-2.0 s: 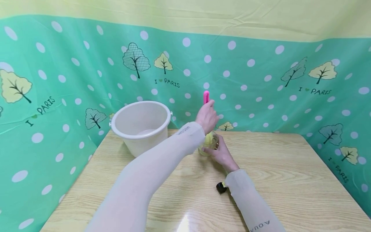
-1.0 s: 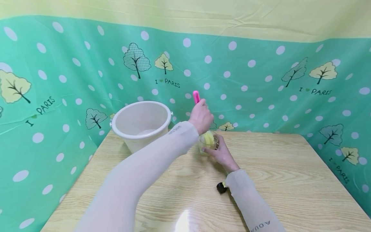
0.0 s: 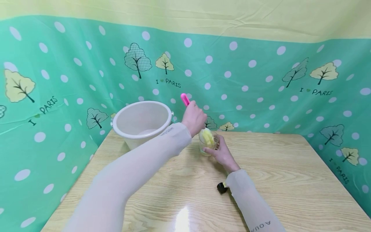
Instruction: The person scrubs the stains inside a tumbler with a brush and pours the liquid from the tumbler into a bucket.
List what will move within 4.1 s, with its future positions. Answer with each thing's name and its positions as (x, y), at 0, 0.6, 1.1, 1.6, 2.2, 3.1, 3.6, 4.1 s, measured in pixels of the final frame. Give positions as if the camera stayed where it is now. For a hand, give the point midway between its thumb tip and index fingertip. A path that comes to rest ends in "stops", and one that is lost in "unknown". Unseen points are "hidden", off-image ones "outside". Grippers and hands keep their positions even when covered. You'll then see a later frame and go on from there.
pink-handled yellow sponge brush: (197, 120) (195, 122) (194, 124) (192, 126) (190, 130) (187, 135) (185, 137) (184, 139)
left hand: (198, 125) (195, 128) (194, 129) (192, 131) (191, 135) (187, 139) (187, 140) (185, 142)

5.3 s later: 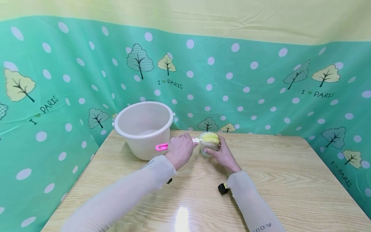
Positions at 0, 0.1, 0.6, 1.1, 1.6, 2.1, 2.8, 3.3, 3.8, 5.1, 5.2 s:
left hand: (189, 144) (189, 144) (188, 145) (187, 145) (186, 145) (186, 145) (187, 144) (186, 144) (184, 144) (180, 148) (180, 148)

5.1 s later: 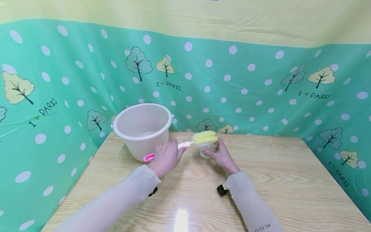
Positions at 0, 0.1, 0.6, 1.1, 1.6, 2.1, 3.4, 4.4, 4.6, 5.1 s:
pink-handled yellow sponge brush: (180, 147) (180, 147) (180, 150) (178, 153) (175, 156) (171, 159) (165, 164) (165, 168) stops
left hand: (178, 149) (178, 150) (177, 154) (175, 159) (172, 162) (167, 165) (161, 171) (161, 173) stops

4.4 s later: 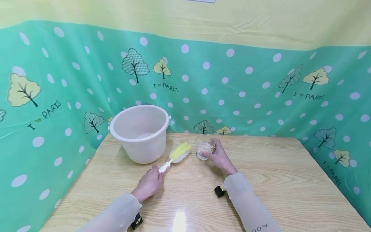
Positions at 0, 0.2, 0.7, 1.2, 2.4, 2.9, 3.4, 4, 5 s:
left hand: (158, 175) (158, 175) (158, 176) (158, 177) (157, 174) (155, 168) (150, 161) (141, 152) (124, 144)

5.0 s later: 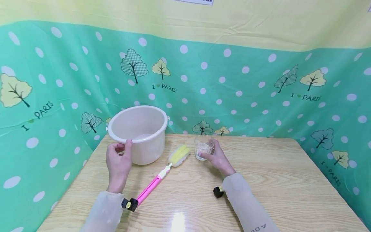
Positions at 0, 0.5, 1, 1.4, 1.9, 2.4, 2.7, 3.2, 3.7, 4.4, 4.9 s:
clear glass tumbler: (203, 148) (203, 148) (203, 148) (203, 148) (203, 148) (203, 148) (204, 148) (204, 147) (205, 145) (205, 142) (203, 139)
right hand: (203, 146) (203, 146) (203, 146) (203, 147) (202, 148) (203, 147) (203, 147) (203, 146) (204, 143) (204, 142) (201, 139)

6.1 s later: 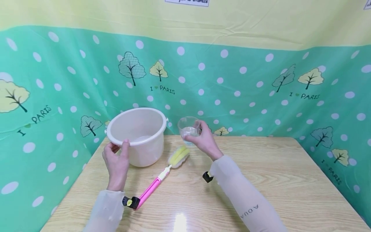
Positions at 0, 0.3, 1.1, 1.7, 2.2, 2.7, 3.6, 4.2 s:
clear glass tumbler: (189, 130) (186, 127) (180, 124) (176, 121) (176, 121) (175, 120) (174, 117) (172, 116)
right hand: (188, 129) (185, 127) (177, 123) (174, 121) (173, 119) (172, 118) (170, 116) (169, 115)

